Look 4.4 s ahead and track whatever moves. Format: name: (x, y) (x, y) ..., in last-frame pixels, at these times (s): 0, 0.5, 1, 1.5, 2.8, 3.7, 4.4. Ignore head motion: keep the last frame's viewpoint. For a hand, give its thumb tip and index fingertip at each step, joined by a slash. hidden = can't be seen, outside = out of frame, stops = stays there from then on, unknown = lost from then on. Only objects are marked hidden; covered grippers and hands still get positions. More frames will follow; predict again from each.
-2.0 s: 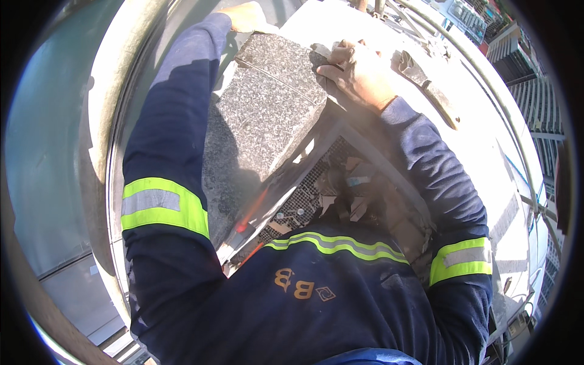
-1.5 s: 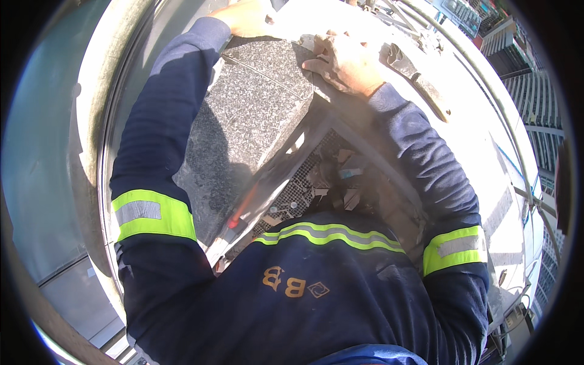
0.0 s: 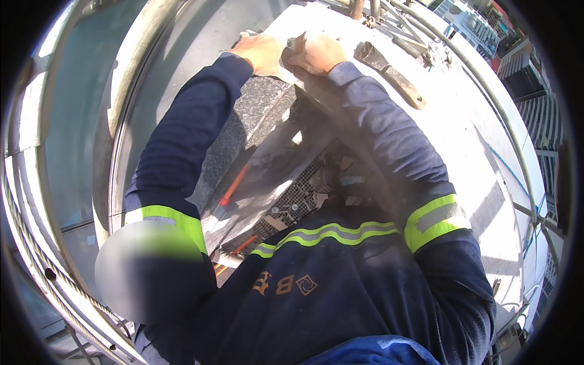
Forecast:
narrow metal putty knife: (390, 74) (390, 74) (390, 74) (347, 39) (297, 35) (261, 31) (243, 24)
left hand: (291, 80)/(275, 49) (280, 76)/(273, 54) (260, 109)/(239, 86) (180, 223)/(169, 225) (193, 224)/(183, 227) (214, 233)/(206, 237) (215, 227)/(207, 230)
right hand: (294, 62)/(299, 51) (313, 26)/(323, 20) (392, 88)/(397, 69) (363, 60)/(368, 53) (314, 49)/(308, 32) (288, 24)/(257, 35) (260, 16)/(249, 18)

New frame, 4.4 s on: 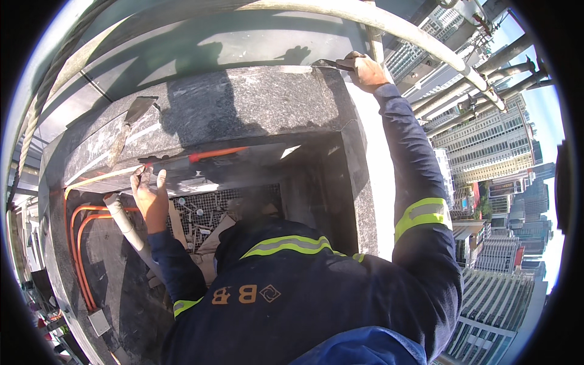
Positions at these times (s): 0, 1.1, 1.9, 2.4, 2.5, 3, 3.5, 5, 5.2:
narrow metal putty knife: (341, 65) (345, 59) (345, 81) (357, 73) (353, 68) (362, 61) (378, 91) (292, 149) (295, 142)
wide-blade putty knife: (129, 125) (129, 125) (129, 125) (129, 125) (129, 125) (129, 125) (129, 125) (285, 107) (282, 107)
left hand: (161, 173)/(149, 169) (161, 175)/(150, 170) (174, 170)/(165, 163) (176, 174)/(168, 166) (177, 172)/(168, 164) (178, 177)/(167, 171) (152, 161)/(141, 152) (273, 154)/(264, 139) (269, 155)/(258, 138)
right hand: (351, 72)/(343, 65) (347, 71)/(348, 69) (352, 92)/(352, 82) (346, 80)/(355, 77) (345, 71)/(354, 74) (351, 66)/(356, 63) (388, 85)/(383, 82) (296, 151)/(282, 167) (304, 139)/(290, 155)

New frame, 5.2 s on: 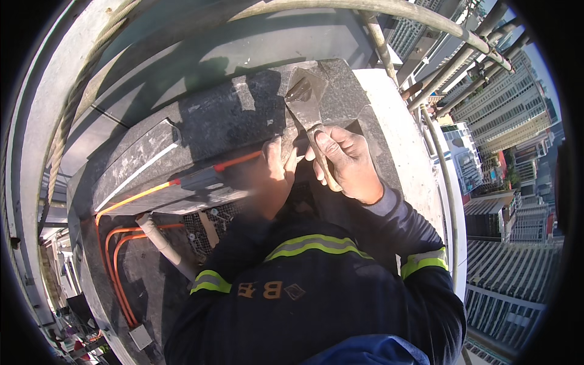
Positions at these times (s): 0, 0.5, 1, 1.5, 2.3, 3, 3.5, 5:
narrow metal putty knife: (315, 137) (371, 75) (356, 69) (350, 66) (351, 79) (350, 108) (351, 118) (361, 129)
wide-blade putty knife: (297, 105) (229, 93) (229, 94) (227, 95) (230, 96) (234, 96) stops
left hand: (292, 153)/(280, 139) (238, 112)/(222, 109) (237, 111)/(222, 110) (237, 112)/(222, 111) (237, 115)/(225, 113) stops
right hand: (323, 133)/(312, 150) (366, 87)/(362, 75) (359, 77)/(351, 69) (354, 70)/(356, 67) (359, 90)/(359, 90) (351, 114)/(353, 118) (354, 121)/(358, 134) (363, 140)/(365, 139)

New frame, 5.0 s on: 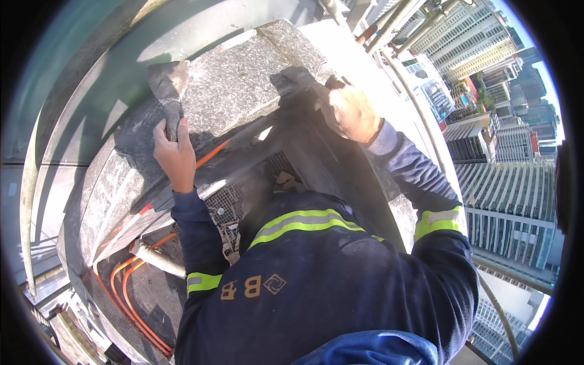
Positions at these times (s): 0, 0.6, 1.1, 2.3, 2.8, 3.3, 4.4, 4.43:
narrow metal putty knife: (319, 90) (320, 104) (322, 92) (286, 25) (317, 52) (328, 74) (320, 74) (316, 72)
right hand: (325, 101)/(327, 100) (331, 115)/(323, 98) (331, 112)/(325, 93) (290, 30)/(286, 25) (322, 57)/(313, 52) (339, 82)/(334, 73) (325, 77)/(316, 73) (323, 74)/(314, 71)

